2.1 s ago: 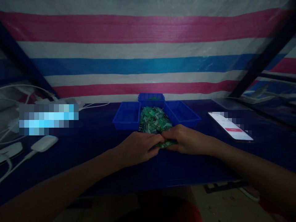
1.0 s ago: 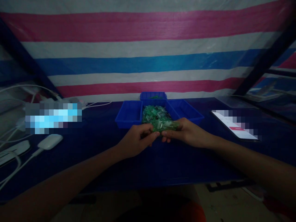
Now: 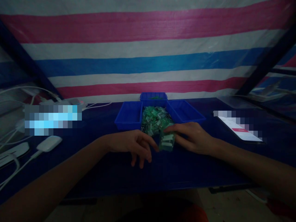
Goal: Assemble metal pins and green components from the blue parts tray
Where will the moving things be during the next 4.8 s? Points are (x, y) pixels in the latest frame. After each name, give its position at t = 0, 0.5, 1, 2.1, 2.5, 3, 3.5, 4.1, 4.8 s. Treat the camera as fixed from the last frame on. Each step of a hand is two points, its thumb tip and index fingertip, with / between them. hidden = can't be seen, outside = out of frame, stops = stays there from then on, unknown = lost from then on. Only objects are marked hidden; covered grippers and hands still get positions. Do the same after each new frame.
small clear bag of green parts: (167, 139) (168, 139) (167, 133) (165, 136) (164, 134) (159, 128) (159, 128) (163, 134) (161, 129)
left hand: (153, 158)/(158, 153) (132, 186)/(168, 161) (157, 177)/(174, 150) (157, 178)/(166, 170) (154, 174)/(167, 168) (157, 131)/(155, 141) (156, 130)/(155, 136) (164, 152)/(167, 126) (158, 135)/(154, 138)
right hand: (173, 135)/(165, 134) (174, 134)/(165, 130) (174, 133)/(164, 129) (174, 132)/(165, 127) (175, 132)/(165, 125) (172, 133)/(163, 128) (168, 137)/(169, 136) (166, 144)/(164, 138) (168, 132)/(168, 134)

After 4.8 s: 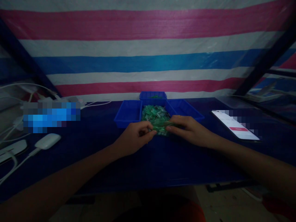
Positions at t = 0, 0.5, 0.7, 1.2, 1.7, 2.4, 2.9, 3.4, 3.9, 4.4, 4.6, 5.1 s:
small clear bag of green parts: (160, 126) (163, 126) (160, 126) (163, 133) (160, 130) (157, 98) (155, 97) (157, 96) stops
small clear bag of green parts: hidden hidden hidden hidden hidden hidden hidden (159, 109) (160, 123) (161, 129) (163, 134) (159, 137)
left hand: (157, 133)/(153, 136) (154, 125)/(155, 124) (154, 126)/(151, 115) (162, 139)/(163, 136) (156, 129)/(155, 127) (155, 146)/(154, 146) (154, 147)/(153, 147) (154, 147)/(154, 148) (159, 139)/(156, 142) (155, 133)/(156, 140) (158, 134)/(157, 143) (161, 144)/(157, 141)
right hand: (167, 130)/(167, 132) (176, 126)/(162, 120) (174, 128)/(162, 127) (163, 144)/(159, 133) (166, 132)/(163, 131) (163, 94)/(160, 93) (158, 101)/(156, 98) (162, 106)/(164, 106) (168, 126)/(164, 123) (170, 132)/(167, 131) (169, 134)/(167, 134) (167, 141)/(163, 139)

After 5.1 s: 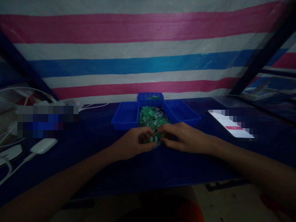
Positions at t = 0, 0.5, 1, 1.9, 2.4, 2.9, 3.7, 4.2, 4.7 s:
small clear bag of green parts: (156, 139) (157, 144) (156, 144) (156, 146) (157, 144) (157, 147) (158, 148) (157, 142) (156, 141)
left hand: (158, 145)/(154, 142) (156, 150)/(155, 146) (156, 151)/(151, 149) (153, 151)/(153, 148) (155, 149)/(154, 144) (156, 151)/(151, 148) (157, 151)/(149, 147) (154, 148)/(154, 141) (151, 146)/(153, 143)
right hand: (164, 142)/(160, 140) (165, 149)/(164, 149) (165, 149)/(160, 148) (166, 149)/(165, 150) (166, 147)/(166, 147) (166, 149)/(169, 149) (167, 151)/(169, 150) (166, 147)/(166, 146) (161, 144)/(157, 139)

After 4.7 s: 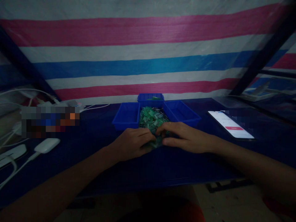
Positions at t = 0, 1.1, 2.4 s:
small clear bag of green parts: (156, 141) (156, 133) (157, 133)
left hand: (151, 146)/(153, 143) (154, 139)/(152, 127) (156, 141)/(152, 137)
right hand: (161, 144)/(157, 139) (162, 137)/(157, 131) (162, 139)/(156, 133)

